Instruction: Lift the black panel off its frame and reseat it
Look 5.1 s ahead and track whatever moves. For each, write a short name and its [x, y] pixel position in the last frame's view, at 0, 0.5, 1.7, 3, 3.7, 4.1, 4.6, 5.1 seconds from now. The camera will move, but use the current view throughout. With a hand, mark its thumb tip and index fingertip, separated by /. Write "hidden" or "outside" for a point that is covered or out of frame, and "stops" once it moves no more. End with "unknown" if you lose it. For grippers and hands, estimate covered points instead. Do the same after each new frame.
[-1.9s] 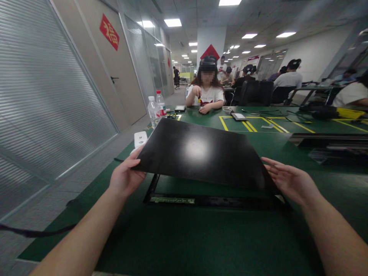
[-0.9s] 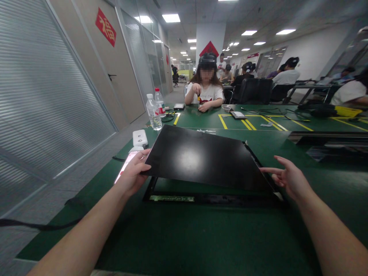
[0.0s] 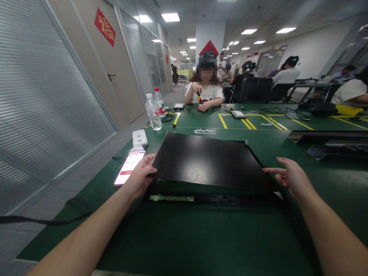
black flat panel: [208, 159] [209, 163] [210, 164] [210, 165] [210, 165] [209, 165] [212, 167] [211, 167]
left hand: [158, 170]/[159, 156] [161, 164]/[159, 162] [166, 169]/[163, 160] [163, 169]/[164, 158] [163, 166]/[164, 160] [163, 165]/[163, 160] [163, 171]/[163, 167] [163, 172]/[164, 168]
right hand: [274, 158]/[274, 156] [266, 162]/[269, 158] [264, 167]/[264, 166] [265, 169]/[264, 169] [267, 169]/[265, 167] stops

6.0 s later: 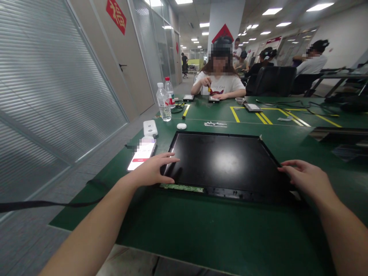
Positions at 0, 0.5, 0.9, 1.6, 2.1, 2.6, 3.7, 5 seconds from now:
left hand: [175, 181]/[180, 161] [173, 180]/[179, 162] [173, 180]/[179, 163] [170, 180]/[178, 161] [174, 175]/[177, 159] [171, 160]/[173, 152] [156, 145]/[144, 133] [153, 153]/[141, 134]

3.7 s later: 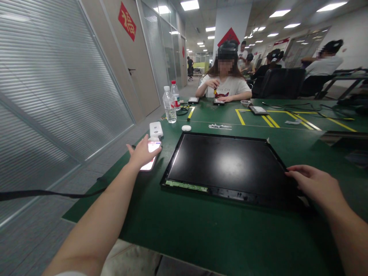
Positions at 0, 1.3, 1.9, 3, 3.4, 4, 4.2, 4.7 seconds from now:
black flat panel: [227, 163] [227, 163] [226, 162] [223, 160] [222, 157] stops
left hand: [161, 146]/[150, 134] [158, 154]/[147, 135] [157, 154]/[147, 136] [173, 156]/[177, 152] [173, 153]/[171, 143] [177, 153]/[176, 146] [176, 154]/[177, 147] [179, 151]/[178, 144]

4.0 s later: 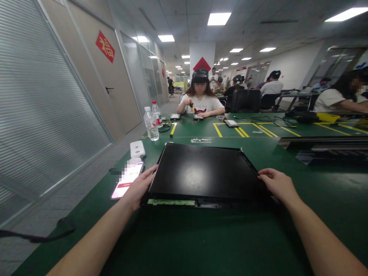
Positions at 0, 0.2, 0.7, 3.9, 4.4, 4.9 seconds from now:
black flat panel: [205, 171] [204, 170] [205, 169] hidden [285, 160] [282, 160]
left hand: [160, 173]/[160, 165] [160, 174]/[161, 165] [162, 170]/[162, 163] [175, 197]/[177, 184] stops

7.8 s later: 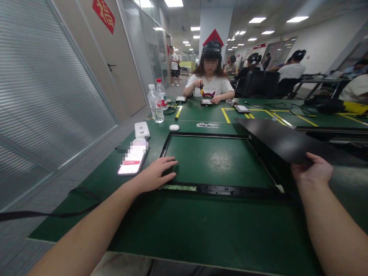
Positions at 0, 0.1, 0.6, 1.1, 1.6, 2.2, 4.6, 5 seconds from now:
black flat panel: [290, 141] [284, 135] [234, 148] [205, 153] [208, 153] [210, 157] [214, 154] [211, 156]
left hand: [175, 174]/[179, 163] [175, 170]/[178, 161] [155, 143]/[171, 146] unknown
right hand: [302, 155]/[313, 153] [305, 153]/[313, 149] [295, 150]/[297, 147] [260, 155]/[257, 153] [265, 156]/[260, 152] [261, 158]/[260, 154] [264, 155]/[263, 149] [261, 157]/[259, 152]

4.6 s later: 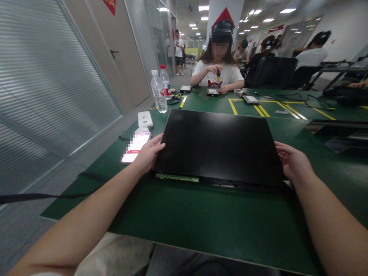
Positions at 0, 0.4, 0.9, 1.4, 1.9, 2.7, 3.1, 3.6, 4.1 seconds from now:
black flat panel: [219, 146] [215, 148] [210, 146] [205, 142] [209, 147] [211, 146] [214, 147] stops
left hand: [170, 146]/[171, 134] [166, 143]/[169, 135] [161, 140]/[165, 130] [156, 135]/[158, 127] [160, 138]/[161, 130] [164, 142]/[164, 130] [169, 145]/[166, 134] [169, 144]/[168, 136] [171, 150]/[171, 138]

